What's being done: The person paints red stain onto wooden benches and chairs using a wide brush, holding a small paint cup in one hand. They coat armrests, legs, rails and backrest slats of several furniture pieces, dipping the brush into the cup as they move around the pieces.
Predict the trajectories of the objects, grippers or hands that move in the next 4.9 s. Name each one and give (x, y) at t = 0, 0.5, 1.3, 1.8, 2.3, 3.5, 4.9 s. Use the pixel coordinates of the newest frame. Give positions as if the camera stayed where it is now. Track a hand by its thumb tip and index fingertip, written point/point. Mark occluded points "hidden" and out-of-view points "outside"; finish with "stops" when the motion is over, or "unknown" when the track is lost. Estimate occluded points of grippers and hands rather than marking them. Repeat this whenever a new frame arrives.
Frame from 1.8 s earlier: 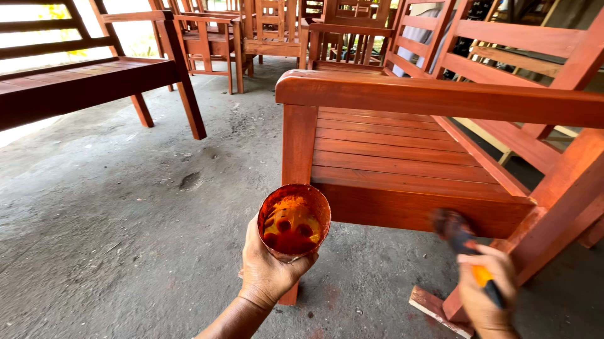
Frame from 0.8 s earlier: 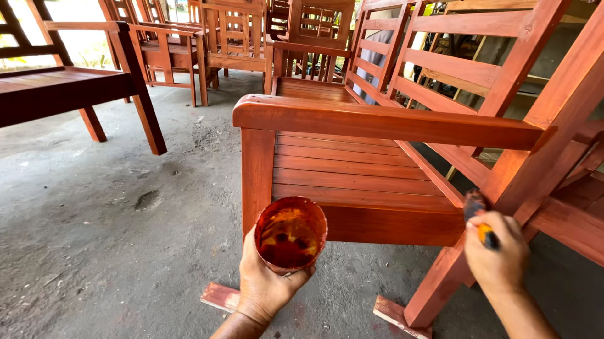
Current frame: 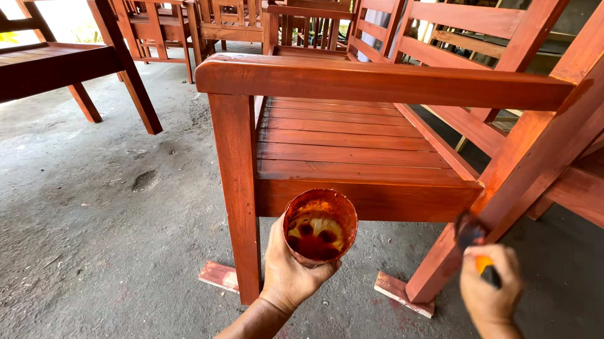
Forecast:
small red-stained paint cup: (320, 227) (324, 225) (342, 253) (354, 253) (400, 239) (391, 257) (385, 265)
wide paintbrush with orange and black handle: (478, 250) (447, 254) (382, 255) (398, 255) (473, 218) (444, 265) (449, 270)
left hand: (337, 262)/(297, 208) (342, 261)/(299, 206) (346, 282)/(318, 226) (366, 289)/(339, 231) (403, 275)/(387, 213) (390, 297)/(383, 236) (385, 304)/(377, 245)
right hand: (470, 252)/(473, 255) (436, 264)/(441, 259) (392, 277)/(397, 272) (397, 269)/(395, 265) (485, 220)/(485, 218) (434, 293)/(423, 277) (447, 279)/(448, 273)

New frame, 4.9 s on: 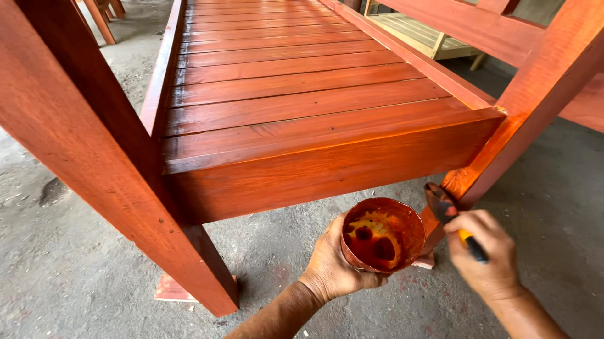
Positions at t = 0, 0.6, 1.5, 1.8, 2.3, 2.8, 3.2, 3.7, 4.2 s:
small red-stained paint cup: (381, 236) (365, 240) (411, 225) (384, 244) (381, 235) (416, 224) (403, 240) (308, 273) (332, 256)
wide paintbrush with orange and black handle: (455, 223) (412, 276) (469, 205) (447, 218) (421, 234) (531, 133) (531, 133) (269, 175) (468, 171)
left hand: (390, 285)/(366, 212) (375, 289)/(351, 219) (421, 283)/(393, 195) (390, 295)/(364, 215) (389, 288)/(364, 210) (428, 292)/(402, 182) (422, 296)/(388, 206) (341, 291)/(291, 229) (364, 294)/(299, 230)
right hand: (453, 233)/(454, 227) (404, 282)/(403, 279) (468, 219)/(466, 211) (401, 236)/(408, 232) (403, 250)/(412, 234) (526, 138)/(533, 135) (521, 132)/(531, 129) (250, 178)/(260, 177) (455, 176)/(471, 176)

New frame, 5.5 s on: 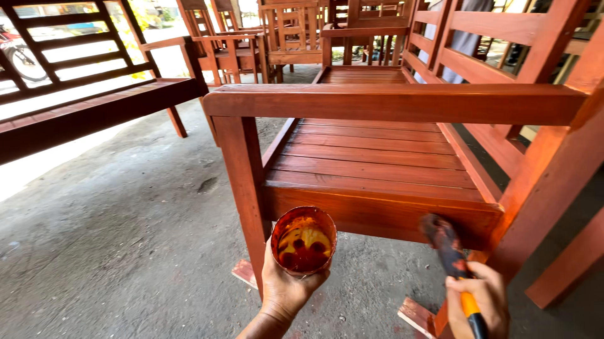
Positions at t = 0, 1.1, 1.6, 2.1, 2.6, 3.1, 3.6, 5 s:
small red-stained paint cup: (303, 241) (218, 239) (216, 239) (209, 243) (214, 250) (213, 247) (217, 247) (406, 221)
wide paintbrush with orange and black handle: (457, 273) (330, 262) (293, 252) (305, 258) (296, 298) (323, 246) (261, 300) (594, 155)
left hand: (328, 268)/(297, 230) (248, 258)/(209, 232) (246, 255)/(209, 228) (236, 260)/(200, 235) (239, 267)/(204, 245) (240, 263)/(203, 241) (242, 263)/(203, 239) (429, 265)/(376, 201)
right hand: (447, 278)/(457, 283) (321, 274)/(325, 267) (282, 258)/(290, 260) (294, 255)/(299, 257) (284, 282)/(289, 282) (323, 242)/(327, 241) (259, 304)/(254, 306) (572, 165)/(591, 177)

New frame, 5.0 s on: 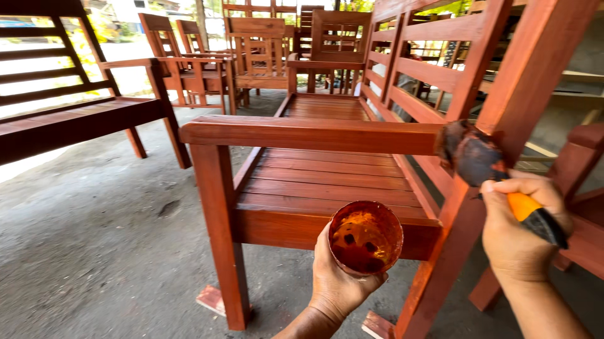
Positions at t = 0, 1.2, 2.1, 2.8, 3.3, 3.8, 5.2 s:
small red-stained paint cup: (365, 238) (421, 244) (498, 230) (478, 212) (468, 192) (487, 181) (464, 189)
wide paintbrush with orange and black handle: (500, 181) (458, 254) outside (546, 126) (532, 128) outside (528, 152)
left hand: (386, 277)/(340, 220) (427, 284)/(420, 223) (490, 272)/(487, 204) (497, 255)/(455, 195) (498, 229)/(442, 177) (518, 220)/(458, 172) (490, 229)/(436, 177)
right hand: (487, 189)/(499, 198) (471, 259)/(464, 266) outside (543, 160)/(534, 154) (528, 157)/(518, 153) (579, 12)/(580, 15) (532, 180)/(522, 175)

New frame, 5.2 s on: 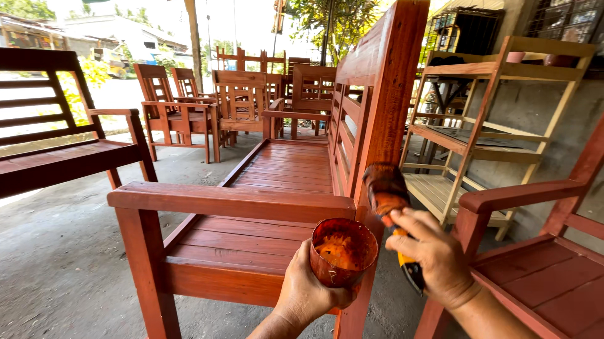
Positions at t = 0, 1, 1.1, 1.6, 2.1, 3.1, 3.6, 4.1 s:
small red-stained paint cup: (343, 252) (310, 279) (310, 278) (313, 301) (316, 298) (315, 314) (311, 331) (317, 336)
wide paintbrush with orange and black handle: (396, 221) (437, 183) (427, 203) (366, 319) (423, 236) (381, 306) outside outside
left hand: (355, 290)/(327, 239) (322, 315)/(296, 264) (324, 313)/(295, 265) (331, 330)/(295, 289) (333, 326)/(296, 291) outside/(287, 306) outside/(283, 324) outside/(288, 329)
right hand: (400, 246)/(391, 241) (430, 193)/(432, 190) (423, 211)/(426, 207) (371, 328)/(367, 327) (420, 244)/(424, 242) (379, 317)/(379, 315) outside outside

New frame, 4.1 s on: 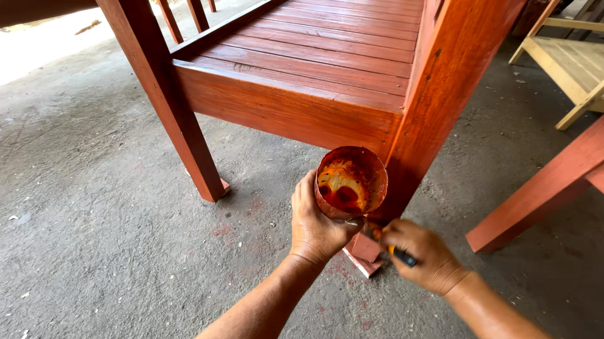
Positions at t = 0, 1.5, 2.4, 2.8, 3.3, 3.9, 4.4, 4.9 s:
small red-stained paint cup: (350, 184) (346, 194) (351, 198) (350, 185) (351, 178) (334, 180) (340, 193) (356, 147)
wide paintbrush with orange and black handle: (385, 245) (405, 237) (378, 279) (414, 238) (578, 67) (370, 264) (372, 279) (401, 216)
left hand: (359, 216)/(315, 169) (355, 225)/(313, 178) (357, 228)/(318, 182) (356, 216)/(315, 168) (362, 212)/(318, 161) (346, 213)/(301, 168) (351, 222)/(309, 177) (366, 179)/(322, 126)
right hand: (388, 248)/(383, 246) (409, 245)/(401, 243) (374, 281)/(378, 283) (422, 246)/(414, 243) (552, 86)/(558, 84) (366, 279)/(366, 277) (370, 282)/(372, 286) (408, 227)/(403, 222)

